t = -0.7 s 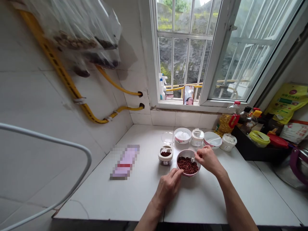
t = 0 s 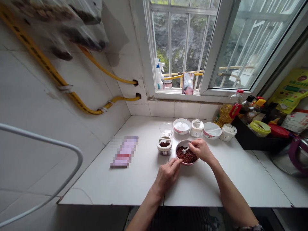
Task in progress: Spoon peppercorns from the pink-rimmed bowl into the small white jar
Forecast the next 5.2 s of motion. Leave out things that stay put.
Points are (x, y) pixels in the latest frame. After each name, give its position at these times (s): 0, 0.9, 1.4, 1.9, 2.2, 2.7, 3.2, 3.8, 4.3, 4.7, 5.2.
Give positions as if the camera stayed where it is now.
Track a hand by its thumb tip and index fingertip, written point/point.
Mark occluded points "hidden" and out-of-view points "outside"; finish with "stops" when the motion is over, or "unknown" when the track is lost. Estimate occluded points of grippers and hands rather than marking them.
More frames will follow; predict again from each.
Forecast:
small white plastic spoon: (187, 150) (188, 145) (170, 145) (188, 146) (188, 144) (190, 142) (189, 144) (190, 140) (180, 136) (181, 138) (186, 147)
right hand: (189, 143)/(196, 151) (192, 138)/(196, 148) (173, 143)/(177, 150) (190, 140)/(196, 149) (191, 139)/(196, 149) (195, 136)/(198, 146) (194, 138)/(198, 147) (196, 135)/(199, 145) (186, 135)/(187, 145) (188, 136)/(189, 145) (188, 141)/(196, 150)

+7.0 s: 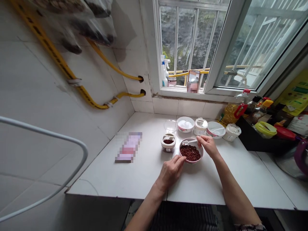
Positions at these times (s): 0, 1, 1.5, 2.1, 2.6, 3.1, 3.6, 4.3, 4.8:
small white plastic spoon: (191, 142) (171, 138) (192, 140) (189, 144) (188, 144) (188, 144) (184, 135) (192, 145) (189, 145)
right hand: (196, 136)/(199, 146) (177, 136)/(181, 144) (194, 136)/(200, 145) (191, 139)/(198, 148) (190, 139)/(198, 150) (192, 138)/(198, 149) (191, 132)/(193, 143) (195, 140)/(202, 148) (194, 139)/(200, 149)

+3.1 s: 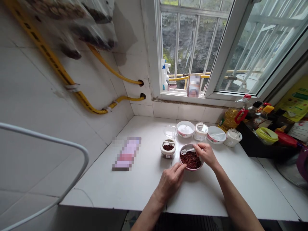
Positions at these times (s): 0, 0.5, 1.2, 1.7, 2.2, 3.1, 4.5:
small white plastic spoon: (189, 151) (185, 141) (192, 152) (190, 151) (190, 152) (188, 154) (192, 152)
left hand: (181, 170)/(187, 165) (182, 170)/(187, 165) (182, 170)/(187, 165) (181, 170)/(187, 165) (182, 170)/(187, 165) (182, 170)/(187, 165) (173, 171)/(180, 161)
right hand: (193, 144)/(199, 156) (192, 139)/(194, 150) (195, 146)/(203, 155) (194, 145)/(200, 156) (193, 145)/(199, 156) (191, 147)/(199, 157) (196, 146)/(202, 156)

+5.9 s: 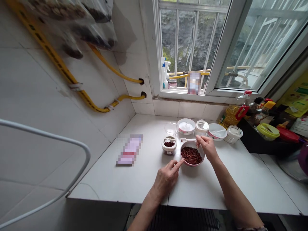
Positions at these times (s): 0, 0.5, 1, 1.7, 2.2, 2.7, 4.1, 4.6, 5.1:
small white plastic spoon: (190, 140) (188, 138) (192, 148) (191, 147) (192, 145) (193, 142) (191, 147) (191, 147) (189, 150)
left hand: (176, 167)/(184, 157) (175, 168)/(184, 157) (176, 167)/(184, 157) (176, 168)/(184, 157) (165, 164)/(170, 157) (152, 157)/(155, 151) (166, 165)/(170, 161) stops
right hand: (195, 135)/(197, 146) (193, 137)/(196, 147) (194, 142)/(201, 152) (195, 141)/(201, 152) (196, 140)/(201, 150) (198, 136)/(201, 147) (196, 141)/(203, 151) (195, 141)/(201, 152) (192, 144)/(198, 154)

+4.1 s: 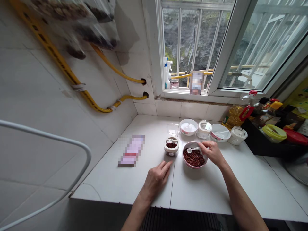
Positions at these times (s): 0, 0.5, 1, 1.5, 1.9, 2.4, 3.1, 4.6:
small white plastic spoon: (194, 149) (193, 149) (191, 152) (193, 150) (194, 148) (190, 140) (198, 148) (191, 152)
left hand: (169, 167)/(172, 162) (168, 167)/(172, 162) (168, 167)/(172, 163) (168, 167)/(172, 163) (167, 167)/(172, 164) (164, 166)/(169, 164) (159, 162)/(163, 159) (176, 170)/(187, 160)
right hand: (199, 143)/(206, 153) (198, 143)/(204, 154) (195, 146)/(202, 156) (198, 143)/(204, 153) (198, 143)/(204, 153) (196, 136)/(198, 148) (201, 143)/(207, 152) (194, 146)/(202, 157)

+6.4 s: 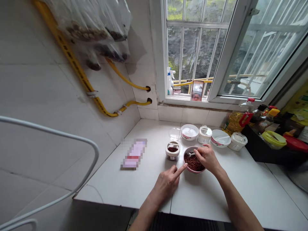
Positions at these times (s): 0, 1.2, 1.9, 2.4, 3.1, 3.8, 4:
small white plastic spoon: (193, 154) (194, 154) (190, 145) (196, 147) (195, 152) (194, 153) (193, 148)
right hand: (195, 149)/(201, 158) (197, 148)/(202, 159) (196, 141)/(198, 153) (196, 145)/(202, 154) (199, 146)/(205, 158) (198, 147)/(204, 158) (198, 143)/(202, 155)

